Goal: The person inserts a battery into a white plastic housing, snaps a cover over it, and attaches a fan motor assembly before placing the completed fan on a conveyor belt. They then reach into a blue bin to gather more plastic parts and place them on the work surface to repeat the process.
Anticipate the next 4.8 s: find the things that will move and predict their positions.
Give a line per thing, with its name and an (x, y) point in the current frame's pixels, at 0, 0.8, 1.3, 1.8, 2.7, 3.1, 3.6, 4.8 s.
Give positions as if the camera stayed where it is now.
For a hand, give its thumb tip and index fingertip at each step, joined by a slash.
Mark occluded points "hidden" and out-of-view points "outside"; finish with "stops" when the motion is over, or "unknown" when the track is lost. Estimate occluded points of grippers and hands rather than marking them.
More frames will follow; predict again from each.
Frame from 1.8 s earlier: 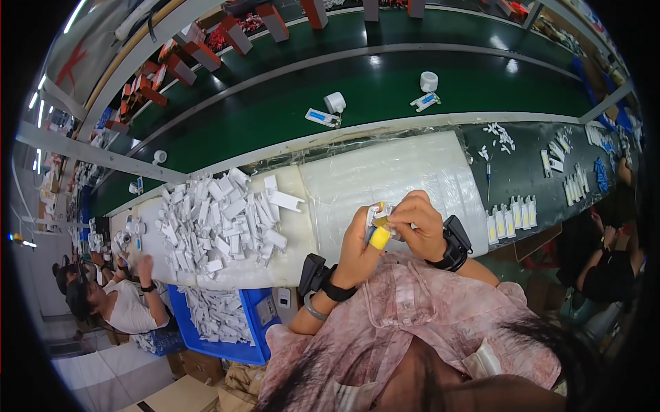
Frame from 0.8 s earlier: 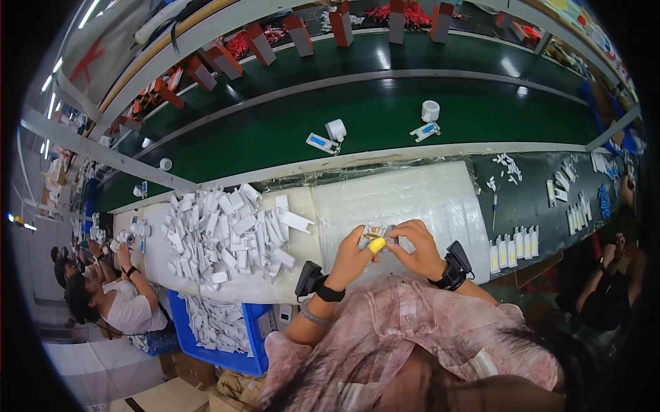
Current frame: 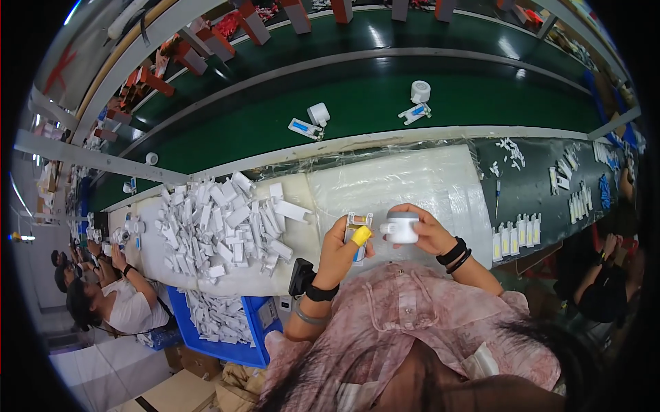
white handheld fan with blue battery: (375, 229) (367, 258) (339, 269) (307, 257) (268, 270) (241, 276) (231, 281) (293, 256)
white plastic handle cover: hidden hidden hidden hidden hidden (277, 248) (285, 247) (344, 254)
left hand: (364, 230)/(366, 222) (370, 267)/(374, 255) (329, 239)/(347, 227) (301, 238)/(307, 224) (268, 260)/(279, 245) (233, 272)/(247, 253) (221, 279)/(232, 263) (278, 244)/(291, 231)
right hand: (414, 226)/(390, 208) (379, 252)/(359, 216) (328, 230)/(331, 220) (345, 257)/(328, 245) (303, 294)/(291, 268) (310, 258)/(302, 244) (297, 248)/(298, 236) (356, 268)/(355, 245)

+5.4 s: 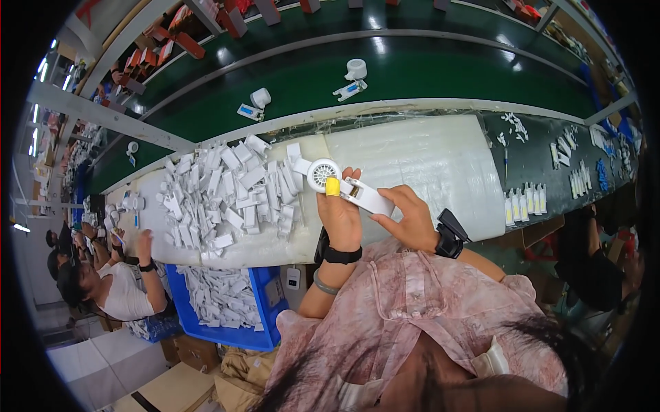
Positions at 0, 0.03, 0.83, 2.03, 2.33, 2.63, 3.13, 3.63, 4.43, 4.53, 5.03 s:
white handheld fan with blue battery: (344, 187) (344, 187) (350, 173) (351, 167) (346, 141) (365, 97) (315, 70) stops
white plastic handle cover: (371, 200) (371, 198) (371, 186) (375, 181) (365, 161) (370, 117) (318, 83) stops
white handheld fan with blue battery: (255, 106) (255, 106) (255, 106) (255, 106) (255, 106) (255, 106) (255, 106) (255, 106) (200, 51) (205, 50) outside
left hand: (330, 181)/(330, 169) (331, 180)/(330, 169) (356, 179)/(336, 159) (337, 169)/(335, 151) (333, 148)/(339, 135) (365, 105)/(362, 98) (319, 88)/(313, 76) (228, 133)/(218, 133) (230, 128)/(224, 127) (232, 127)/(227, 127) (229, 98)/(235, 99)
right hand: (376, 219)/(380, 190) (376, 217)/(381, 189) (378, 205)/(381, 178) (383, 204)/(381, 188) (388, 204)/(387, 197) (394, 207)/(393, 206) (400, 195)/(403, 203) (399, 191)/(404, 202) (401, 190)/(406, 202) (401, 190)/(406, 201) (397, 188)/(402, 198)

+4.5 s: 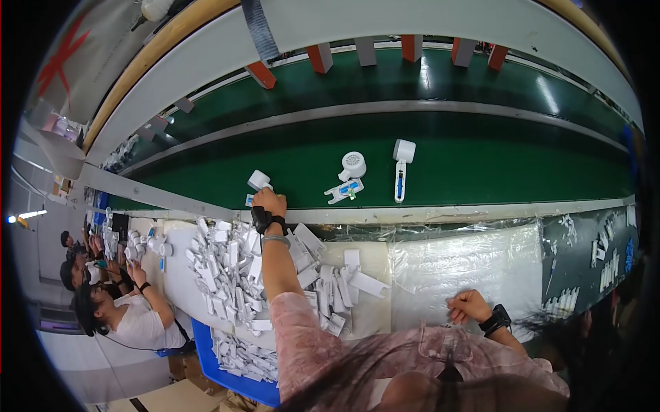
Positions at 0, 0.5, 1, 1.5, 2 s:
white handheld fan with blue battery: (257, 190) (307, 204) (461, 386) (483, 386) (472, 400)
left hand: (276, 196)/(270, 195) (278, 181)/(286, 185) (441, 318)/(444, 317) (448, 325)/(458, 305) (436, 333)/(447, 325)
right hand: (450, 301)/(453, 310) (448, 299)/(449, 307) (445, 326)/(445, 312) (478, 323)/(472, 331) (462, 350)/(460, 350)

